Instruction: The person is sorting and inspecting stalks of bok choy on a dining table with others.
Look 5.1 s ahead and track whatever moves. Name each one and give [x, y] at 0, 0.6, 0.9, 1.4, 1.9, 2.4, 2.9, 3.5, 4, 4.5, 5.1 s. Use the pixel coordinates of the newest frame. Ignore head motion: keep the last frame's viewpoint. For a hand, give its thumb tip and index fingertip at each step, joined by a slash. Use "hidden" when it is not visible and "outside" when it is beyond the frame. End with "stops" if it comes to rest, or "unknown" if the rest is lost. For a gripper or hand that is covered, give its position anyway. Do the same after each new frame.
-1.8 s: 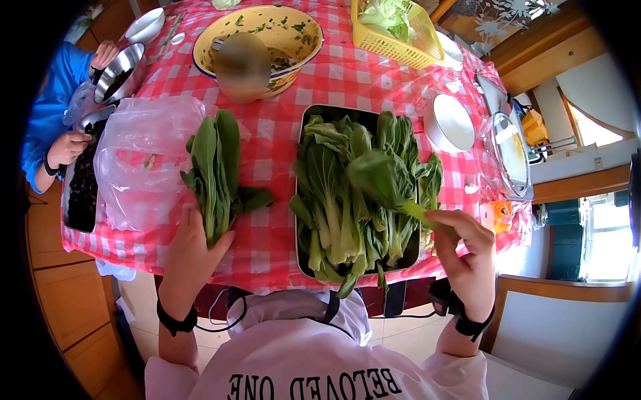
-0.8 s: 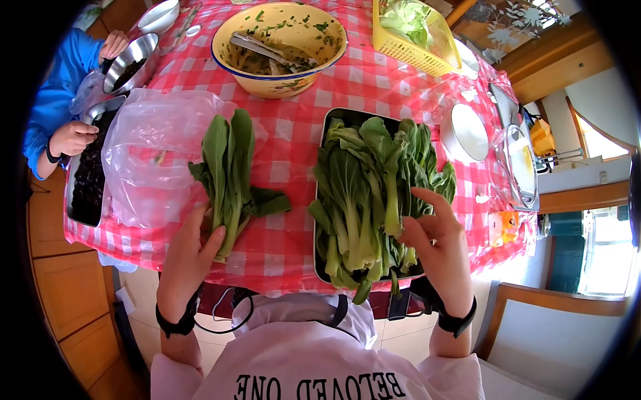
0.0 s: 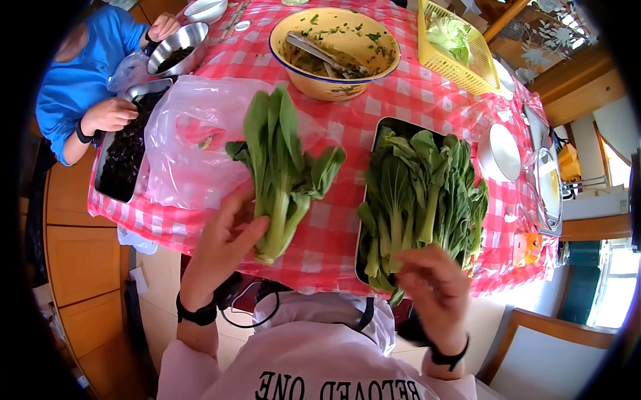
head of bok choy: [279, 172] [345, 174] [403, 196] [400, 193] [390, 184] [387, 191] [366, 181] [323, 192] [321, 184] [292, 182] [288, 166]
small curled bok choy leaf: hidden hidden hidden hidden hidden [338, 211] [267, 225] [210, 271] [226, 156] [197, 198] [199, 184]
translucent plastic bag: [200, 140] [200, 140] [200, 140] [200, 140] [200, 140] [200, 140] [200, 140] [200, 140] [200, 140] [207, 162] [211, 151]
left hand: [264, 218]/[261, 189] [320, 256]/[316, 203] [331, 275]/[338, 226] [329, 274]/[332, 246] [338, 260]/[335, 240] [339, 268]/[339, 247] [316, 278]/[312, 258] [279, 245]/[266, 238] [236, 208]/[234, 170] [231, 233]/[220, 227] [211, 212]/[214, 197]
right hand: [398, 273]/[399, 244] [327, 260]/[347, 208] [348, 249]/[344, 220] [354, 246]/[353, 221] [350, 247]/[365, 215] [364, 233]/[359, 207] [350, 213]/[337, 201] [316, 203]/[299, 205] [320, 211]/[282, 215] [298, 206]/[265, 220] [272, 200]/[278, 186]

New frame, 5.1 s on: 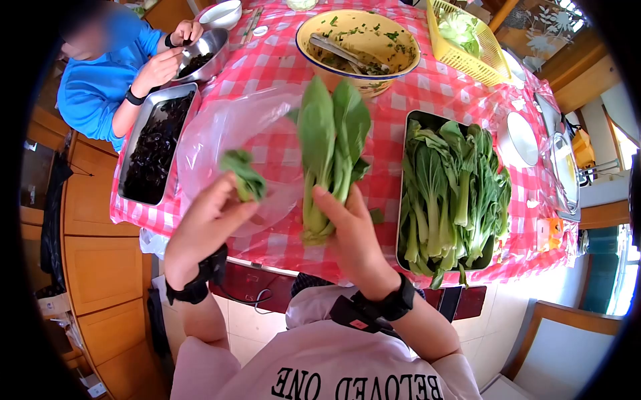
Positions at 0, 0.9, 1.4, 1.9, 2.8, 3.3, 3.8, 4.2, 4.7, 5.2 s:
head of bok choy: [330, 158] [316, 152] [316, 152] [316, 152] [318, 150] [316, 146] [322, 153] [404, 145] [405, 161] [304, 121]
small curled bok choy leaf: [243, 176] [407, 207] [459, 244] [499, 202] [501, 221] [499, 208] [500, 217] stops
left hand: [255, 204]/[257, 190] [385, 255]/[386, 239] [428, 269]/[427, 256] [323, 204]/[330, 197] [321, 202]/[307, 164] [323, 197]/[305, 151] [321, 201]/[291, 137] [406, 194]/[369, 121] [435, 218]/[409, 172] [368, 169]/[344, 138]
right hand: [318, 189]/[320, 177] [398, 249]/[393, 227] [442, 258]/[444, 236] [495, 238]/[502, 225] [495, 236]/[504, 224] [492, 227]/[496, 230] [515, 225]/[513, 231] [455, 224]/[463, 202] [421, 236]/[434, 191] [445, 226]/[453, 196]

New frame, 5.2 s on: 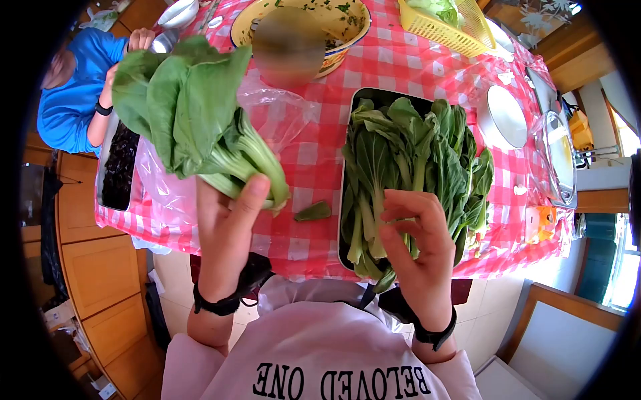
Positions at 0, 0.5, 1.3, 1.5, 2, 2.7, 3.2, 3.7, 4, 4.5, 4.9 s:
head of bok choy: [205, 128] [210, 141] [249, 143] [255, 145] [330, 156] [312, 147] [290, 149] [260, 147] [237, 104] [245, 144] [247, 152]
small green leaf scrap: [314, 212] [305, 213] [489, 208] hidden hidden hidden hidden hidden hidden hidden hidden
narrow wilted bok choy leaf: hidden hidden hidden hidden hidden [359, 195] [297, 234] [322, 242] [441, 251] [475, 209] [471, 200]
left hand: [262, 175]/[247, 140] [248, 200]/[233, 155] [280, 207]/[264, 160] [287, 206]/[271, 161] [327, 198]/[332, 169] [317, 187]/[323, 164] [300, 174]/[310, 167] [313, 196]/[294, 169] [291, 161]/[265, 137] [264, 194]/[247, 157] [265, 196]/[248, 163]
right hand: [379, 232]/[387, 196] [307, 259]/[310, 240] [501, 212]/[494, 206] [516, 210]/[513, 198] [342, 242]/[357, 206] [325, 247]/[341, 216] [320, 255]/[323, 234] [336, 267]/[329, 240] [376, 275]/[386, 267] [458, 245]/[474, 212] [462, 240]/[477, 213]

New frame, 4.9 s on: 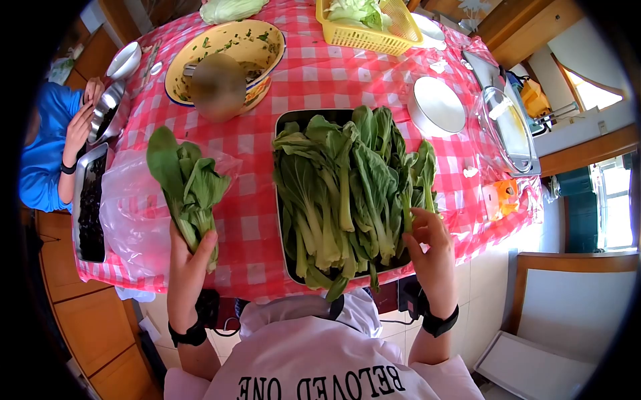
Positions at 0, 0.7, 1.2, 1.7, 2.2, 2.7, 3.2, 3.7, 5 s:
head of bok choy: [189, 194] [210, 199] [224, 201] [223, 201] [235, 196] [271, 183] [334, 178] [331, 176] [250, 196]
narrow wilted bok choy leaf: [408, 195] [412, 198] [397, 202] [398, 217] [398, 217] hidden hidden hidden hidden
left hand: [209, 230]/[192, 203] [237, 255]/[214, 216] [248, 257]/[224, 214] [246, 259]/[222, 213] [255, 259]/[229, 211] [276, 248]/[263, 194] [312, 271]/[288, 195] [306, 255]/[294, 232] [295, 253]/[276, 198]
right hand: [408, 235]/[417, 207] [415, 213]/[417, 204] [397, 224]/[400, 209] [408, 212]/[410, 212] [410, 214]/[411, 204] [309, 270]/[323, 205] [316, 242]/[316, 198] [311, 235]/[318, 198] [310, 251]/[316, 235]

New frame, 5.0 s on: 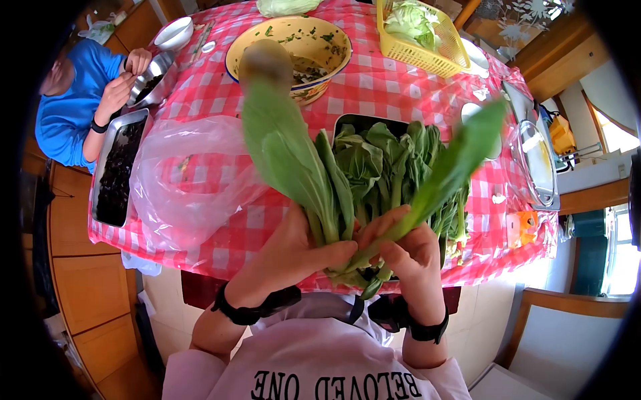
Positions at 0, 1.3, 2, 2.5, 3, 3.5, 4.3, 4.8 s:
head of bok choy: [316, 185] [318, 176] [298, 168] [278, 183] [296, 188] [288, 178] [276, 168] [376, 176]
broad glossy bok choy leaf: [441, 180] [474, 182] [452, 168] [440, 173] [429, 180] [433, 166] [433, 166] hidden
left hand: [353, 246]/[337, 192] [351, 220]/[331, 197] [328, 238]/[317, 187] [302, 219]/[303, 182] [313, 233]/[317, 190] [306, 214]/[308, 179] [276, 196]/[290, 166] [326, 248]/[317, 173]
right hand: [370, 245]/[378, 231] [353, 237]/[370, 220] [447, 242]/[462, 206] [444, 238]/[458, 211] [445, 227]/[445, 204] [455, 238]/[459, 206] [385, 257]/[377, 205] [344, 218]/[322, 197]

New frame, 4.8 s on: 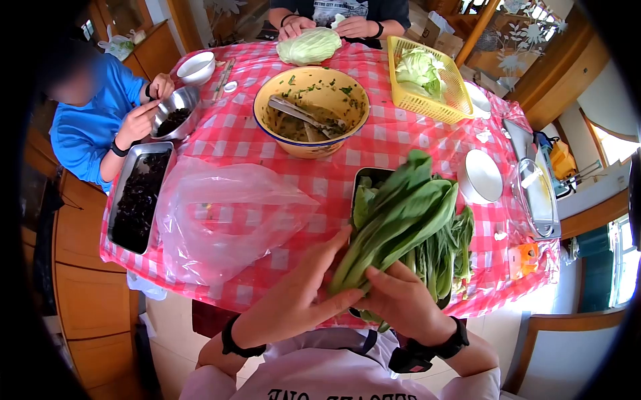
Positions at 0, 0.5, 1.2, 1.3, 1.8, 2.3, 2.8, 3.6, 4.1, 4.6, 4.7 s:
head of bok choy: [396, 230] [406, 236] [408, 238] [413, 240] [407, 237] [416, 237] [433, 235] [451, 225] [473, 217] [511, 220] [508, 223]
long dark bok choy leaf: hidden hidden [374, 197] [374, 195] [363, 198] [363, 197] [381, 172] [375, 188] [358, 274] [397, 226] [389, 226]
left hand: [354, 289]/[347, 227] [359, 284]/[359, 248] [370, 286]/[367, 246] [369, 285]/[364, 242] [373, 304]/[367, 248] [385, 300]/[373, 247] [404, 284]/[386, 235] [403, 281]/[390, 232] [394, 262]/[395, 255] [407, 277]/[392, 238] [390, 271]/[377, 239]
right hand: [370, 264]/[349, 246] [371, 266]/[364, 250] [387, 255]/[375, 242] [387, 256]/[375, 243] [389, 253]/[376, 242] [396, 261]/[378, 248] [418, 240]/[409, 239] [423, 237]/[417, 235] [449, 215]/[451, 209] [483, 232]/[482, 222] [483, 236]/[480, 225]

